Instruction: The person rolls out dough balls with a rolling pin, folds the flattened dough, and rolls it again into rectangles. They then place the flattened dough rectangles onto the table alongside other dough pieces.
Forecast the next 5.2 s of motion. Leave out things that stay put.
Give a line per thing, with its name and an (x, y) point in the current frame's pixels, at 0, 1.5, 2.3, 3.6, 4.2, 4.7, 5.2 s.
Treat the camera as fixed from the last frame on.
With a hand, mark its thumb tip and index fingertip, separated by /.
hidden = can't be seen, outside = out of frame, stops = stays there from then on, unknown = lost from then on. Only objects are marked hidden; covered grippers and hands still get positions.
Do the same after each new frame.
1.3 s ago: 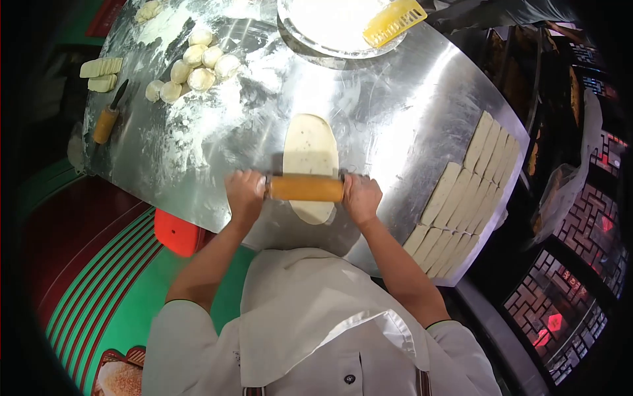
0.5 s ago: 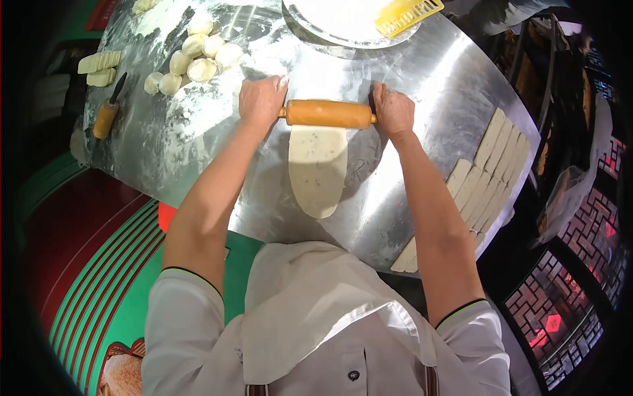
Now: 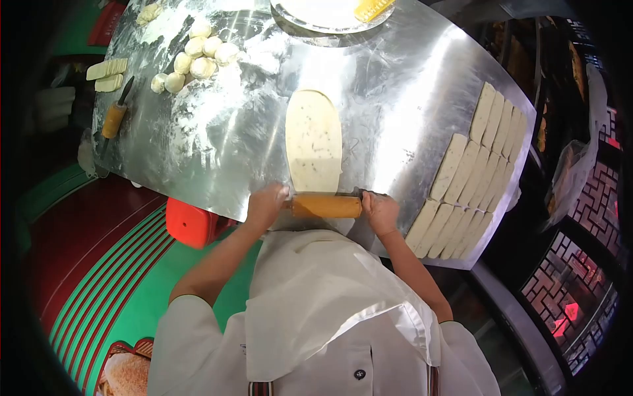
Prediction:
large wooden rolling pin: (326, 206) (391, 152) (386, 150) stops
speckled dough piece: (314, 148) (319, 175) (315, 177) (315, 168) (318, 166) (321, 180) (319, 179)
left hand: (286, 194)/(281, 200) (310, 183)/(311, 178) (314, 183)/(316, 181) (322, 207)/(331, 187) (316, 154)/(322, 137) (320, 184)/(321, 179) (334, 175)/(338, 153)
right hand: (362, 195)/(368, 203) (532, 185)/(544, 182) (380, 194)/(382, 203) (378, 198)/(378, 207) stops

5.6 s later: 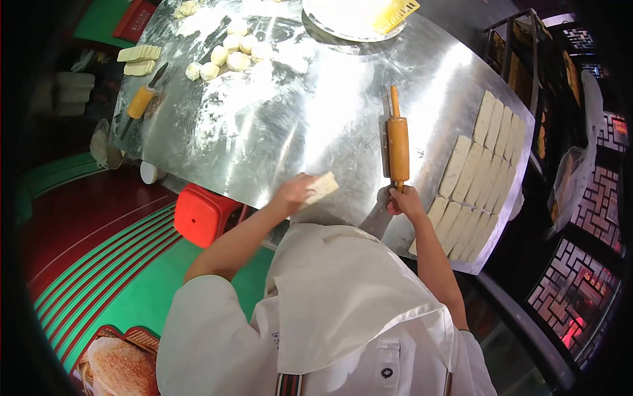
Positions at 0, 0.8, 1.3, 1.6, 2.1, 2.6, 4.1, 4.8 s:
large wooden rolling pin: (398, 148) (388, 147) (395, 144) (347, 165) (337, 138) (336, 131) (338, 191) (331, 148)
speckled dough piece: (316, 189) (326, 165) (327, 168) (326, 162) (325, 156) (324, 146) (324, 155) (326, 152)
left hand: (313, 194)/(317, 176) (317, 166)/(309, 151) (334, 156)/(335, 139) (280, 151)/(280, 138) (297, 112)/(289, 126) (295, 100)/(287, 115) (300, 182)/(295, 189) (287, 127)/(283, 134)
right hand: (391, 190)/(392, 199) (386, 188)/(387, 200) (412, 169)/(407, 180) (387, 170)/(384, 174) (375, 112)/(380, 129) (374, 101)/(379, 120) (373, 175)/(377, 185) (366, 123)/(372, 139)

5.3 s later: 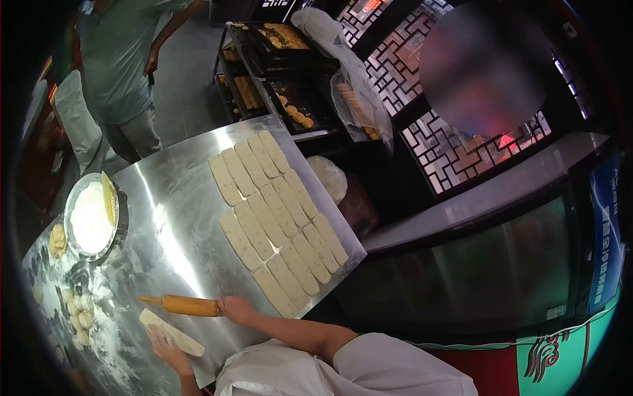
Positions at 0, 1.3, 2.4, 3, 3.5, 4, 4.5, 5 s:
large wooden rolling pin: (189, 306) (191, 288) (188, 292) (188, 292) (188, 292) (188, 292) (191, 291) (186, 287)
speckled dough piece: (172, 333) (171, 333) (205, 193) (209, 184) (207, 180) (211, 191) (205, 188) (205, 188)
left hand: (169, 337)/(152, 327) (149, 319)/(139, 312) (197, 175)/(192, 176) (195, 170)/(188, 165) (189, 219)/(184, 211) (185, 363)/(178, 358) (151, 392)/outside (91, 329)/(77, 324)
right hand: (217, 300)/(227, 310) (217, 298)/(221, 300) (219, 209)/(216, 205) (229, 205)/(228, 196) (210, 209)/(210, 188) (192, 183)/(195, 161) (215, 312)/(215, 297) (208, 309)/(217, 311)

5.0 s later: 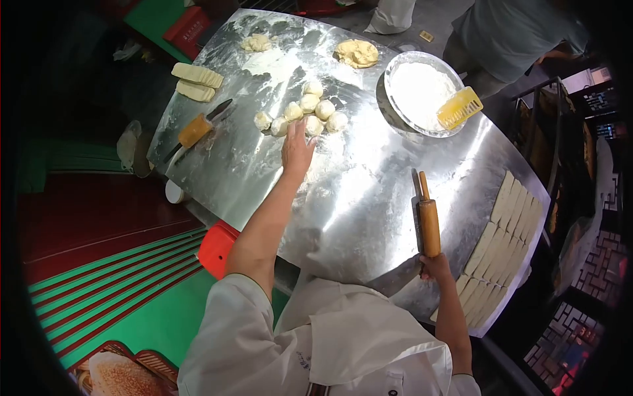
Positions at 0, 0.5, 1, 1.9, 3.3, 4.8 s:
large wooden rolling pin: (428, 228) (428, 227) (426, 225) (418, 240) (382, 260) (419, 243)
speckled dough piece: (314, 126) (303, 178) (359, 221) (374, 246) (359, 223) (350, 178)
left hand: (314, 141)/(304, 120) (313, 185)/(304, 170) (370, 233)/(365, 215) (384, 244)/(385, 216) (351, 214)/(349, 206) (340, 172)/(335, 167)
right hand: (421, 258)/(425, 267) (421, 258)/(425, 267) (421, 258)/(423, 267) (422, 264)/(433, 261) (413, 265)/(412, 271) (433, 265)/(420, 275)

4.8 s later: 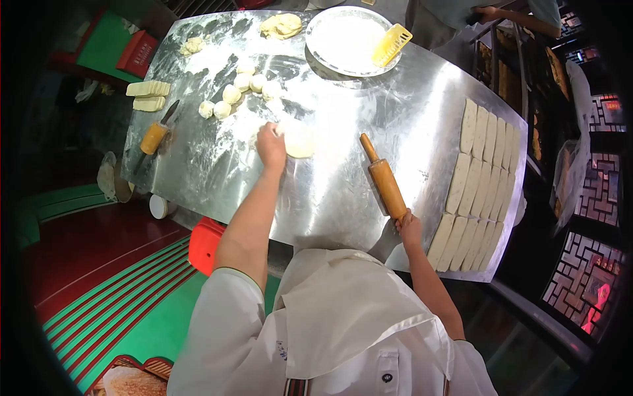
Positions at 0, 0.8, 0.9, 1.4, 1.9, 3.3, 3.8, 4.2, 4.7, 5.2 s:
large wooden rolling pin: (387, 189) (341, 222) (344, 201) (343, 210) (344, 220) (380, 197) (378, 195) (380, 196) (381, 198) (337, 208)
speckled dough piece: (296, 139) (340, 201) (340, 197) (341, 196) (345, 190) (342, 192) (339, 192) (336, 192) (337, 192) (340, 186)
left hand: (282, 134)/(277, 131) (307, 204)/(309, 183) (313, 173)/(314, 151) (311, 192)/(312, 170) (336, 188)/(334, 164) (348, 189)/(342, 162) (351, 200)/(345, 173) (353, 200)/(349, 173) (347, 204)/(347, 178) (307, 190)/(303, 193)
right hand: (407, 209)/(397, 223) (376, 221)/(377, 232) (382, 192)/(383, 204) (379, 201)/(381, 210) (379, 208)/(380, 220) (391, 225)/(399, 219) (390, 225)/(394, 221) (394, 224)/(397, 222) (400, 221)/(395, 228) (369, 213)/(371, 225)

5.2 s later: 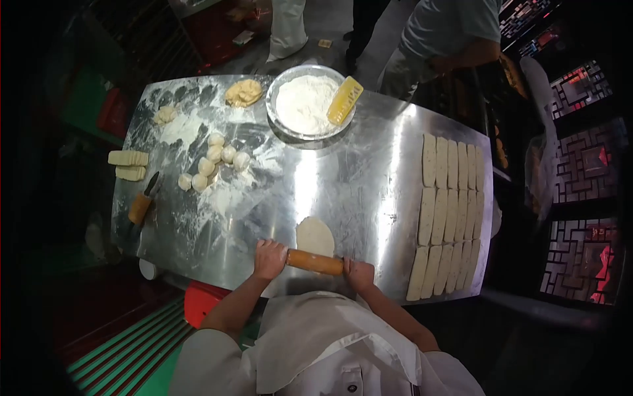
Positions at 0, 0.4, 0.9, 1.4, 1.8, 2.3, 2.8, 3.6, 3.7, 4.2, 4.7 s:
large wooden rolling pin: (315, 262) (322, 212) (321, 262) (335, 271) (362, 246) (317, 262) (312, 201) (297, 200) (296, 198) (298, 269) (303, 189)
speckled dough piece: (315, 242) (316, 234) (316, 233) (276, 188) (269, 177) (303, 237) (303, 228) stops
left hand: (286, 250)/(283, 253) (290, 186)/(284, 194) (309, 215)/(302, 204) (250, 186)/(248, 188) (276, 193)/(271, 189) (277, 250)/(274, 245) (274, 177)/(271, 189) (262, 179)/(259, 189) (261, 178)/(258, 189) (267, 266)/(266, 270) (271, 170)/(266, 179)
right hand: (345, 261)/(350, 271) (355, 190)/(361, 203) (350, 256)/(355, 265) (365, 270)/(367, 278) (387, 261)/(379, 275) (349, 259)/(353, 270) (344, 172)/(350, 185) (329, 169)/(337, 182) (329, 166)/(337, 180) (329, 254)/(336, 263) (332, 161)/(340, 172)

